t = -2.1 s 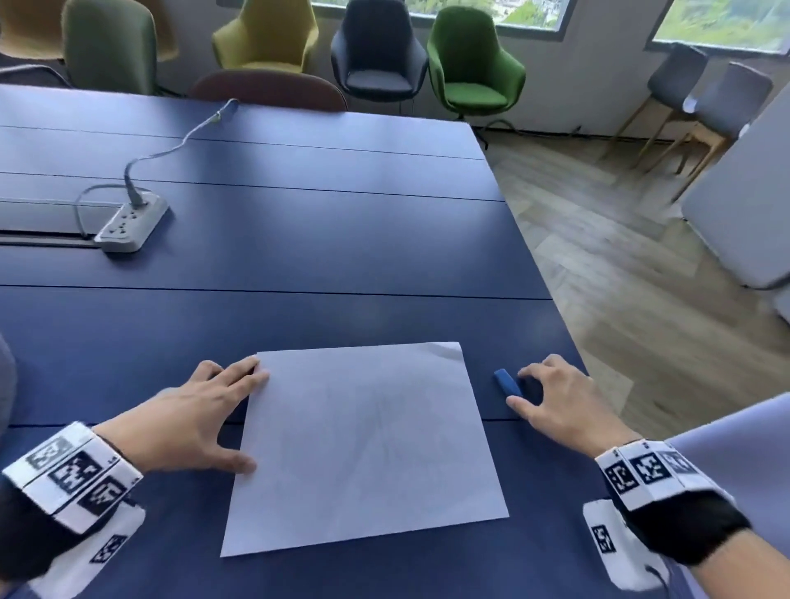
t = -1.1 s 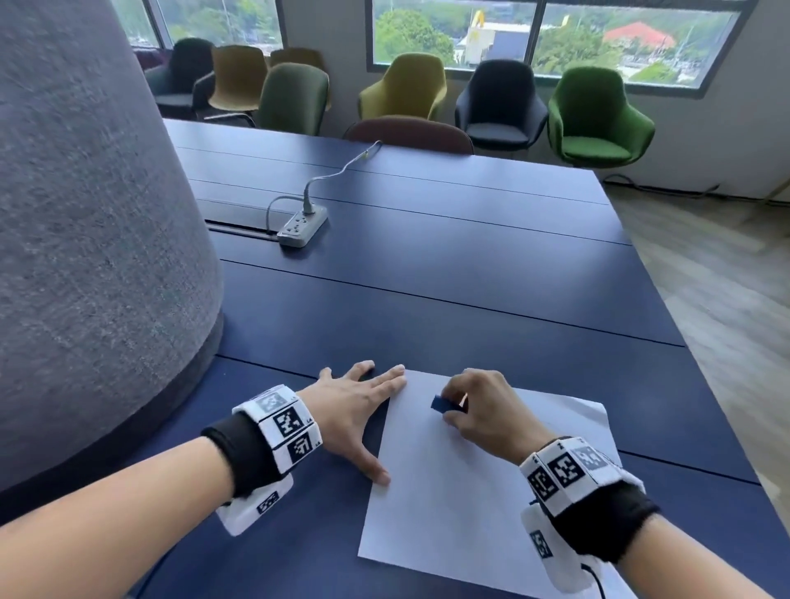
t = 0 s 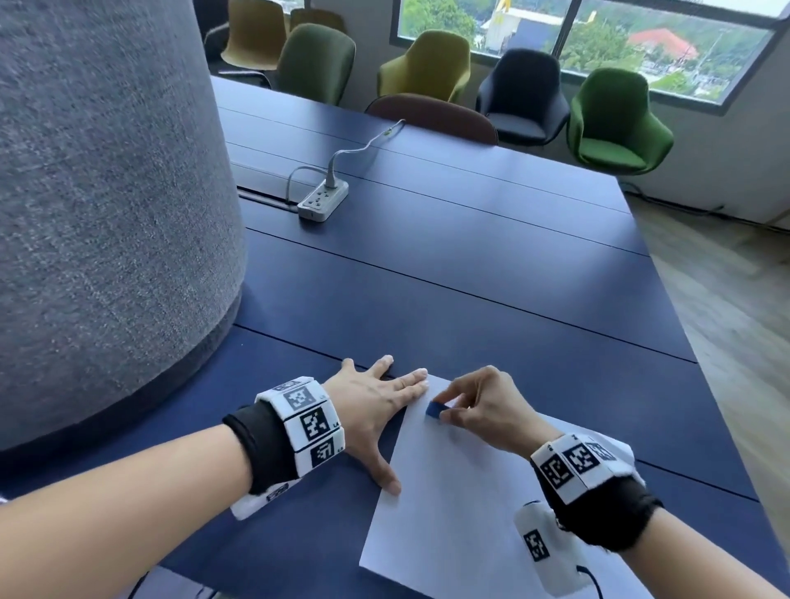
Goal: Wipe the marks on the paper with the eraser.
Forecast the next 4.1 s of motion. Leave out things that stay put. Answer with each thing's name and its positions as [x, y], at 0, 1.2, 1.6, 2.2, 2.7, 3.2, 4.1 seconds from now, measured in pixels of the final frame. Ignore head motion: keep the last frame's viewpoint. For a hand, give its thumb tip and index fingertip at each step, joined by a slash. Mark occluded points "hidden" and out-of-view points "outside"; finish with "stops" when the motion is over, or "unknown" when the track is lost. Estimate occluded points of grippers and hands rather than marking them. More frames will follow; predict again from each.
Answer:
small blue eraser: [436, 409] [435, 406] [428, 428] [417, 446] [410, 489] [405, 474] [398, 540]
left hand: [397, 490]/[426, 379] [399, 497]/[426, 383] [389, 507]/[424, 382] [389, 507]/[424, 383] [389, 508]/[424, 383] [388, 512]/[419, 386] [373, 559]/[420, 412]
right hand: [441, 419]/[431, 411] [441, 410]/[433, 402] [437, 435]/[425, 425] [426, 448]/[416, 443] [422, 489]/[406, 480] [413, 475]/[401, 469] [408, 538]/[389, 530]

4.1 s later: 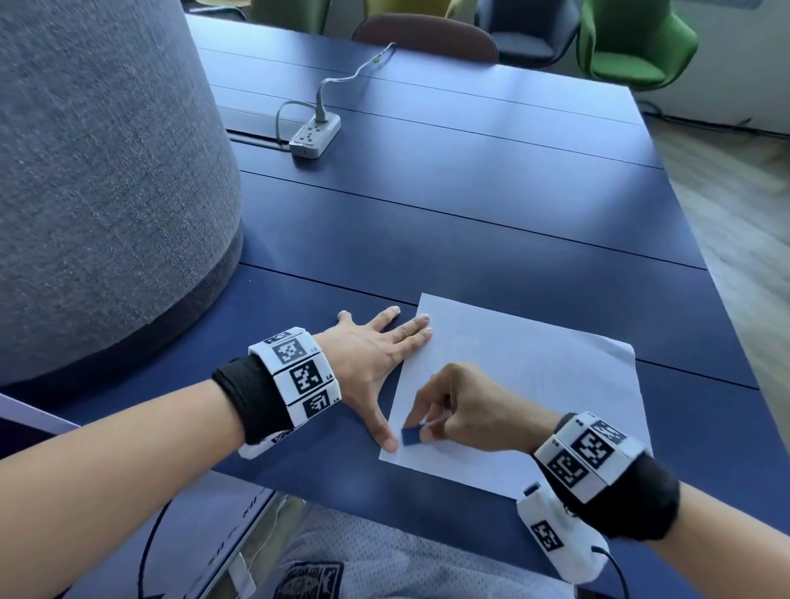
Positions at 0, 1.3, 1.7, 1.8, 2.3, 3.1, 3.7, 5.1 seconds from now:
small blue eraser: [412, 435] [419, 381] [433, 381] [435, 384] [444, 329] [449, 314] [457, 315] [432, 376]
left hand: [391, 451]/[427, 329] [390, 449]/[420, 314] [416, 403]/[429, 314] [413, 404]/[432, 312] [412, 419]/[431, 311] stops
right hand: [421, 432]/[403, 427] [430, 379]/[414, 373] [440, 380]/[430, 375] [441, 387]/[431, 382] [451, 331]/[441, 323] [450, 315]/[445, 309] [462, 320]/[455, 314] [444, 376]/[427, 372]

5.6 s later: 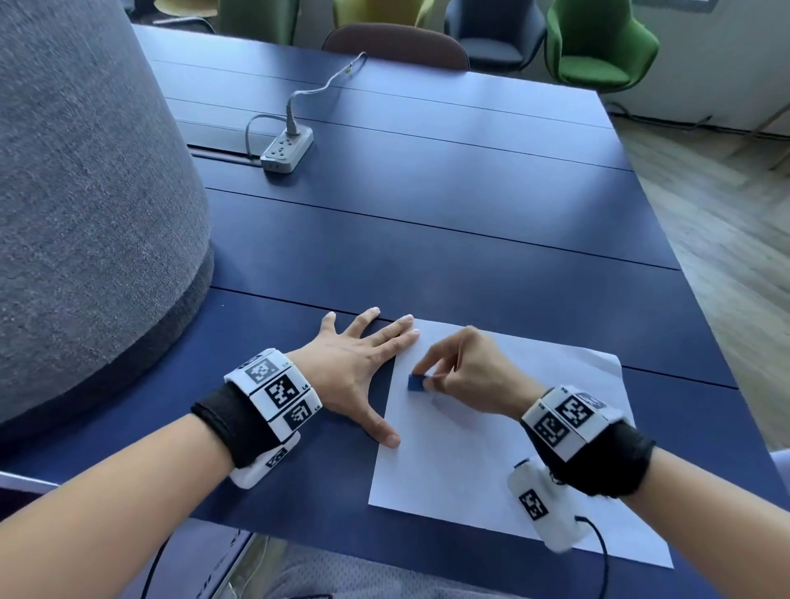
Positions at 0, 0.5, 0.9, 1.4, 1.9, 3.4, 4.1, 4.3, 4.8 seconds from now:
small blue eraser: [417, 383] [422, 409] [423, 459] [420, 382] [424, 341] [437, 342] [437, 371] [436, 372] [432, 429]
right hand: [429, 384]/[413, 379] [434, 409]/[417, 405] [436, 451]/[416, 448] [430, 383]/[416, 377] [430, 341]/[420, 333] [445, 343]/[433, 336] [441, 372]/[432, 368] [442, 374]/[431, 369] [444, 426]/[427, 422]

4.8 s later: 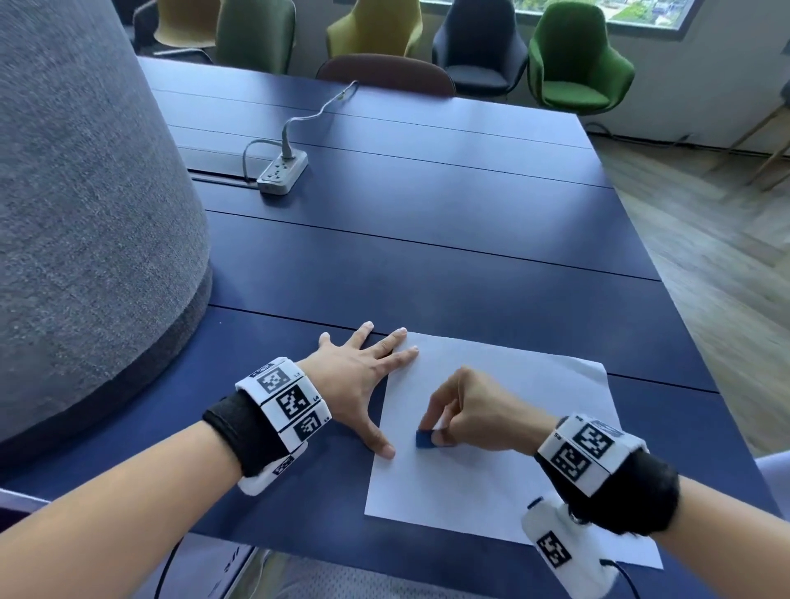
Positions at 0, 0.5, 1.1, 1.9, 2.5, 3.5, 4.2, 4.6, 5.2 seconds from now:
small blue eraser: [426, 438] [423, 428] [421, 414] [417, 390] [411, 413] [408, 403] [419, 475] [417, 425] [431, 360]
right hand: [437, 435]/[420, 431] [431, 427]/[419, 424] [434, 414]/[420, 411] [427, 390]/[414, 384] [420, 414]/[407, 409] [418, 403]/[405, 401] [431, 468]/[410, 468] [429, 425]/[412, 421] [439, 362]/[430, 357]

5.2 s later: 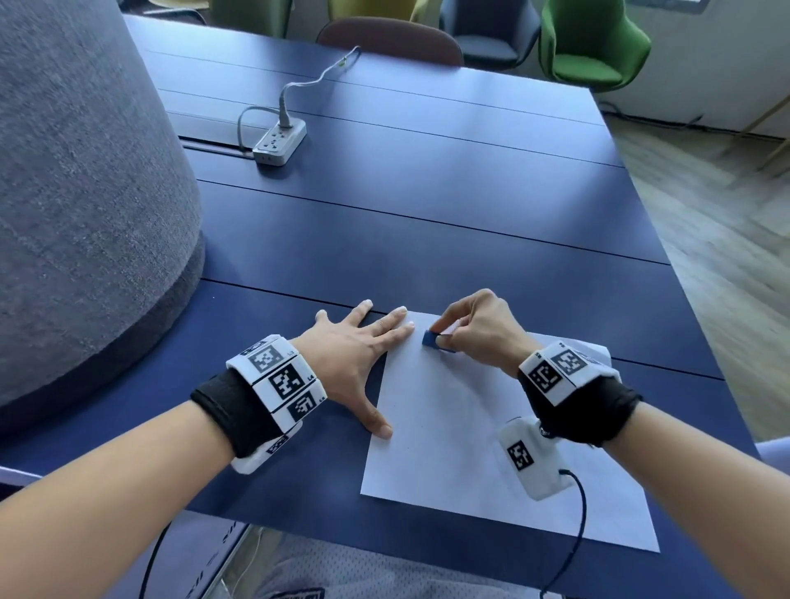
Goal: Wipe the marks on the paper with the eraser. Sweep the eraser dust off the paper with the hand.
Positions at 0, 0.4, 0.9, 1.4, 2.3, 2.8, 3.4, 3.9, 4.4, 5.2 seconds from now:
small blue eraser: [432, 340] [428, 377] [431, 377] [430, 395] [431, 445] [428, 360] [423, 361] [429, 359] [496, 471] [501, 473]
left hand: [389, 438]/[411, 322] [389, 439]/[411, 323] [387, 438]/[414, 326] [388, 439]/[418, 330] [389, 439]/[417, 330] [389, 439]/[407, 318] [388, 440]/[406, 319] [388, 440]/[408, 319] [387, 437]/[408, 318] [411, 497]/[391, 422]
right hand: [440, 342]/[431, 337] [439, 375]/[422, 372] [446, 376]/[428, 375] [440, 394]/[426, 393] [444, 438]/[428, 435] [441, 357]/[427, 357] [433, 359]/[421, 356] [437, 357]/[428, 357] [498, 468]/[490, 472] [501, 481]/[500, 477]

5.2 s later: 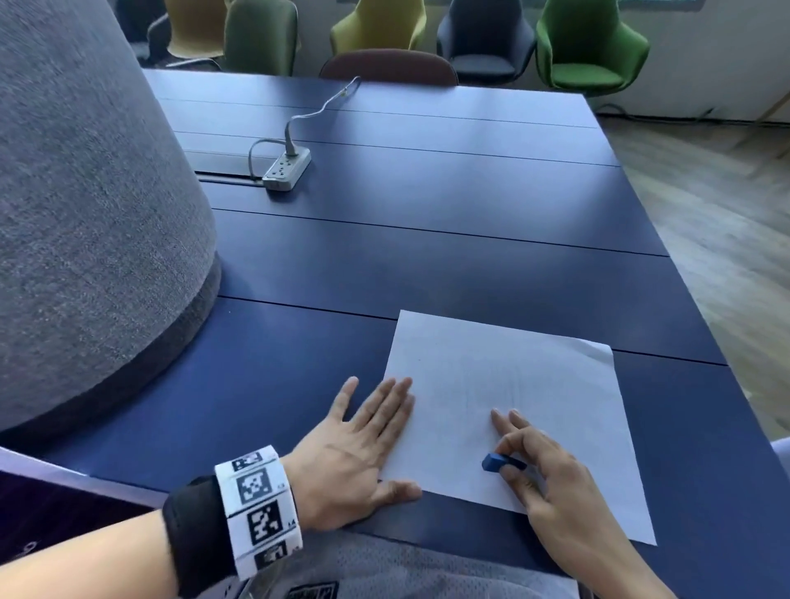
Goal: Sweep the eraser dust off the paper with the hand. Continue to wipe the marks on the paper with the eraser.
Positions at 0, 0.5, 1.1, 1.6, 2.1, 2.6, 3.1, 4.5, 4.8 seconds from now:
small blue eraser: [497, 462] [501, 463] [503, 463] [502, 463] [502, 461] [503, 455] [461, 349] [452, 327] [444, 338]
left hand: [412, 487]/[395, 420] [426, 526]/[416, 449] [442, 443]/[428, 358] [475, 409]/[466, 344] [433, 390]/[413, 328] [422, 396]/[412, 334] [411, 416]/[425, 318] [401, 427]/[423, 318] [402, 428]/[423, 319]
right hand: [500, 470]/[495, 464] [504, 472]/[498, 470] [503, 474]/[499, 468] [503, 471]/[497, 457] [504, 472]/[498, 458] [503, 466]/[501, 462] [469, 350]/[468, 351] [456, 329]/[452, 327] [450, 339]/[444, 337]

